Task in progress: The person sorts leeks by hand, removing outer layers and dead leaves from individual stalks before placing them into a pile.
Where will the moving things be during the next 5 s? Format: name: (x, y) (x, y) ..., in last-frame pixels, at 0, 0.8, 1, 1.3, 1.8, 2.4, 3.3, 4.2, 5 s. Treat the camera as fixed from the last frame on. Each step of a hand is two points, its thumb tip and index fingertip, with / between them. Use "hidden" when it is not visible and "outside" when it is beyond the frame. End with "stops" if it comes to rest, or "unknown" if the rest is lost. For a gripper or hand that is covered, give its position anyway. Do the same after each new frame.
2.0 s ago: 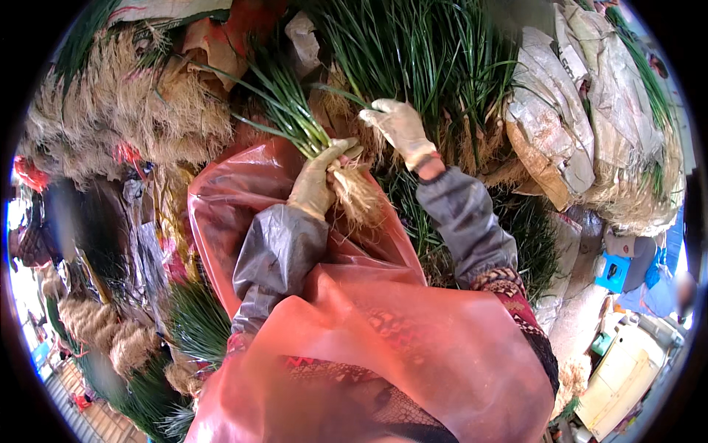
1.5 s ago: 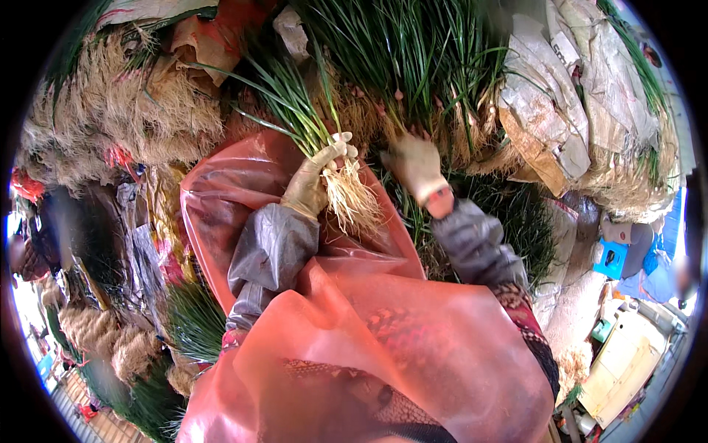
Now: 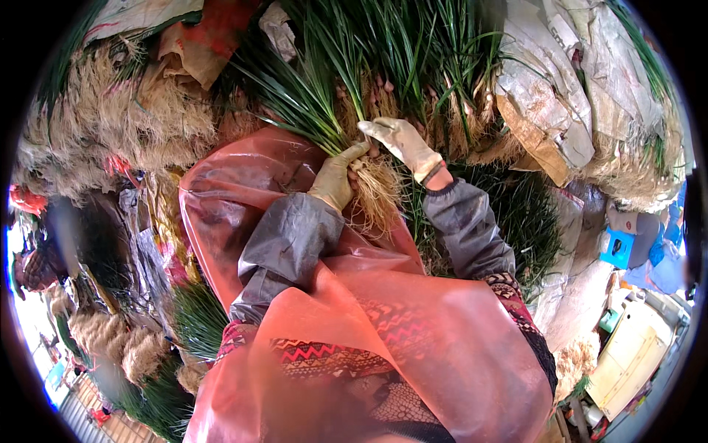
bunch of leeks: (335, 137) (323, 132) (342, 122) (311, 97) (323, 108) (325, 128) (333, 124) (297, 111) (320, 119)
left hand: (361, 146)/(366, 147) (345, 137)/(353, 139) (370, 138)/(380, 143) (344, 106)/(351, 99) (352, 116)/(368, 117) (349, 136)/(370, 132) (356, 136)/(372, 135) (312, 123)/(330, 106) (342, 128)/(357, 126)
right hand: (360, 127)/(365, 132) (408, 180)/(433, 163) (399, 136)/(411, 123) (403, 94)/(406, 80) (401, 75)/(408, 79) (358, 94)/(348, 91) (354, 107)/(347, 102) (440, 242)/(452, 230) (393, 127)/(400, 125)

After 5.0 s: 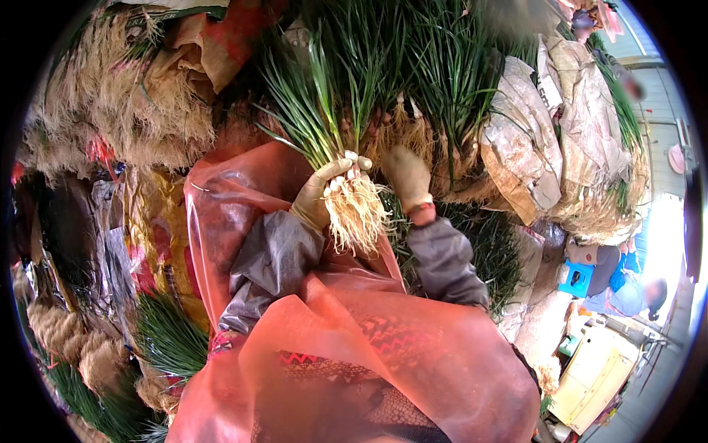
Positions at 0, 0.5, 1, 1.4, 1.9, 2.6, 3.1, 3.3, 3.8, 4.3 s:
bunch of leeks: (327, 150) (324, 159) (327, 155) (323, 150) (319, 145) (310, 147) (313, 150) (287, 146) (306, 149) (302, 145)
left hand: (347, 161)/(360, 161) (346, 170)/(354, 165) (339, 167)/(356, 171) (335, 162)/(345, 168) (341, 157)/(353, 152) (334, 161)/(348, 169) (338, 160)/(348, 166) (299, 165)/(310, 163) (325, 159)/(342, 153) (320, 151)/(337, 147)
right hand: (381, 163)/(386, 161) (365, 142)/(373, 147) (364, 136)/(342, 138) (363, 126)/(370, 131) (384, 113)/(396, 117) (394, 171)/(400, 170) (378, 123)/(372, 106) (409, 105)/(408, 101) (364, 168)/(367, 170) (367, 111)/(372, 117)

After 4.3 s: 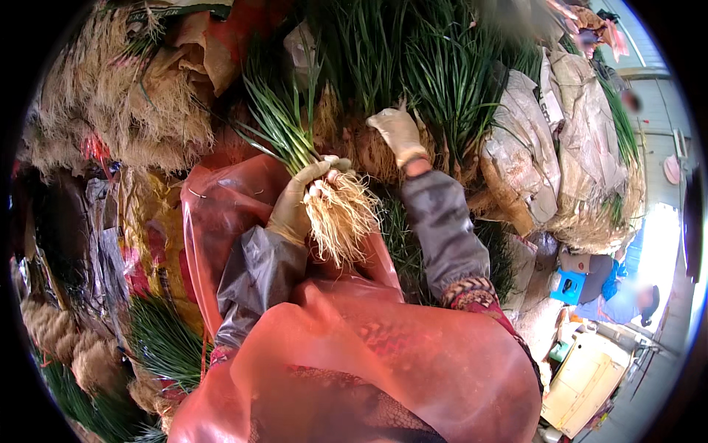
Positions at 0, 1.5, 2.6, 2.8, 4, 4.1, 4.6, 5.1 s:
bunch of leeks: (303, 155) (313, 168) (311, 157) (308, 160) (308, 164) (321, 164) (322, 164) (315, 164)
left hand: (322, 162)/(338, 158) (328, 176)/(344, 174) (329, 167)/(340, 164) (317, 170)/(338, 152) (320, 176)/(338, 176) (336, 175)/(348, 181) (337, 172)/(351, 176) (324, 172)/(342, 166)
right hand: (367, 119)/(373, 126) (369, 166)/(381, 166) (380, 112)/(380, 120) (382, 137)/(386, 137) (367, 147)/(356, 152) (354, 167)/(348, 166) (359, 136)/(367, 144) (340, 149)/(349, 155)

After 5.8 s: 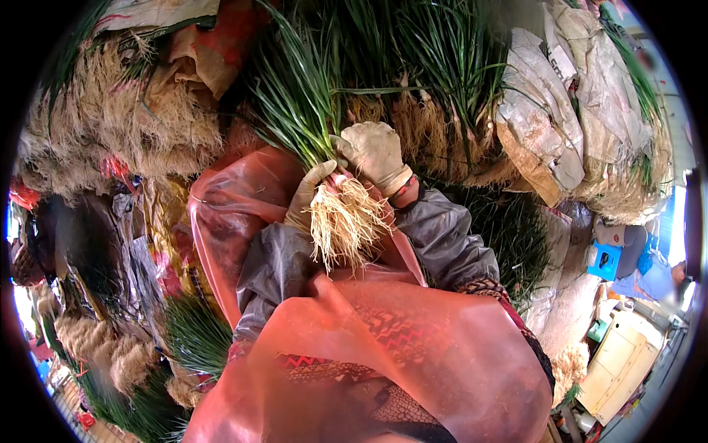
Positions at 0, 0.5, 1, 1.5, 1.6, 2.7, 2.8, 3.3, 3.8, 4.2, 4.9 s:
bunch of leeks: (319, 150) (326, 159) (320, 157) (297, 146) (303, 148) (315, 155) (310, 154) (301, 155) (310, 152) (326, 153) (314, 156)
left hand: (327, 160)/(342, 162) (341, 172)/(360, 178) (336, 172)/(354, 168) (307, 154)/(333, 142) (315, 157)/(338, 149) (335, 164)/(351, 168) (329, 161)/(343, 164) (311, 167)/(335, 145) (324, 162)/(348, 150) (342, 160)/(357, 157) (322, 167)/(341, 157)
right hand: (335, 138)/(351, 143) (392, 120)/(397, 109) (334, 129)/(343, 103) (380, 185)/(393, 175) (361, 142)/(378, 136) (335, 125)/(338, 132) (337, 122)/(348, 126) (380, 127)/(391, 102) (400, 99)/(400, 95) (352, 129)/(369, 103) (374, 136)/(371, 130)

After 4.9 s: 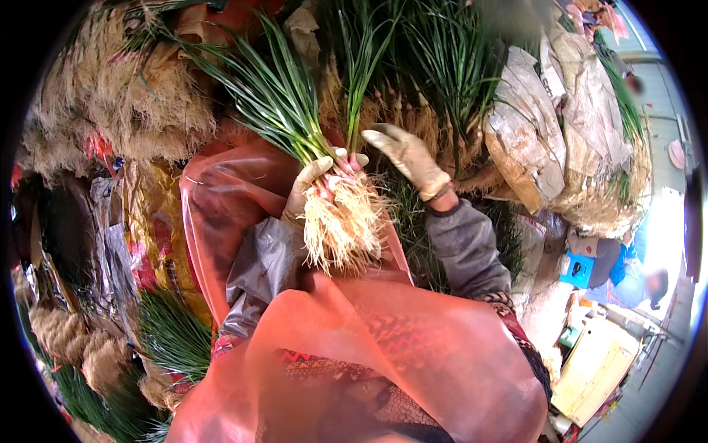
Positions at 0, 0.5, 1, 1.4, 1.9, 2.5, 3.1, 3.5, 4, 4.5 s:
bunch of leeks: (314, 148) (339, 150) (335, 153) (332, 149) (361, 155) (284, 231) (166, 336) (207, 320) (168, 322) (168, 322)
clump of untrimmed leeks: hidden hidden hidden hidden hidden hidden hidden hidden (364, 73) (353, 56)
left hand: (321, 160)/(340, 152) (346, 163)/(364, 170) (344, 166)/(361, 166) (347, 170)/(363, 169) (357, 173)/(371, 173) (374, 175)/(372, 181) (185, 318)/(188, 318) (252, 323)/(250, 320) (183, 298)/(179, 291) (319, 77)/(301, 76)
right hand: (373, 135)/(368, 129) (364, 134)/(368, 133) (353, 147)/(355, 139) (358, 121)/(366, 127) (358, 174)/(368, 148) (276, 217)/(266, 196) (285, 221)/(274, 202) (298, 235)/(286, 210) (379, 126)/(384, 119) (320, 95)/(353, 69)

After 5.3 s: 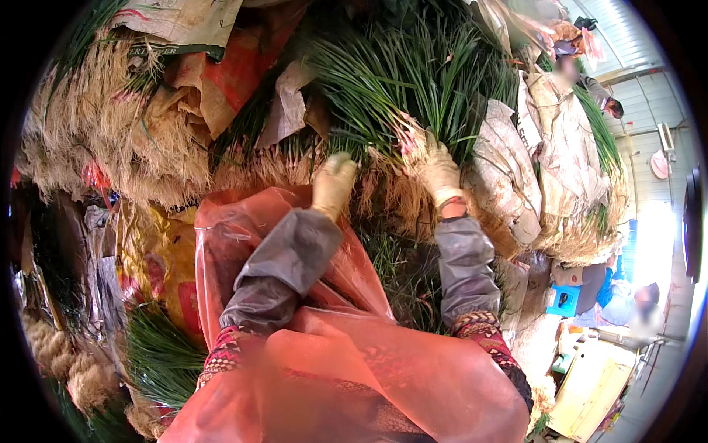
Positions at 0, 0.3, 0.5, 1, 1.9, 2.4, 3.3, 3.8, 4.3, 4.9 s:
small bunch of leeks: hidden hidden hidden hidden (352, 175) (361, 208) (344, 229) (352, 245) (338, 112) (336, 189)
clump of untrimmed leeks: (400, 124) (371, 102) (397, 84) (393, 94) (409, 128) stops
crumpled paper sheet: (287, 105) (278, 94) (283, 61) (244, 72) (306, 93) stops
left hand: (352, 161)/(352, 157) (324, 113)/(310, 88) (270, 95)/(266, 69) (210, 96)/(214, 95) (359, 182)/(368, 194) (362, 227)/(373, 236) (345, 254)/(361, 265) (355, 272)/(367, 281) (367, 122)/(362, 157) (347, 198)/(360, 204)
right hand: (413, 162)/(432, 130) (358, 122)/(348, 92) (392, 100)/(406, 68) (377, 115)/(383, 84) (365, 192)/(369, 189) (385, 163)/(371, 162) (394, 217)/(404, 196) (358, 216)/(361, 207) (419, 109)/(426, 117) (351, 171)/(342, 177)

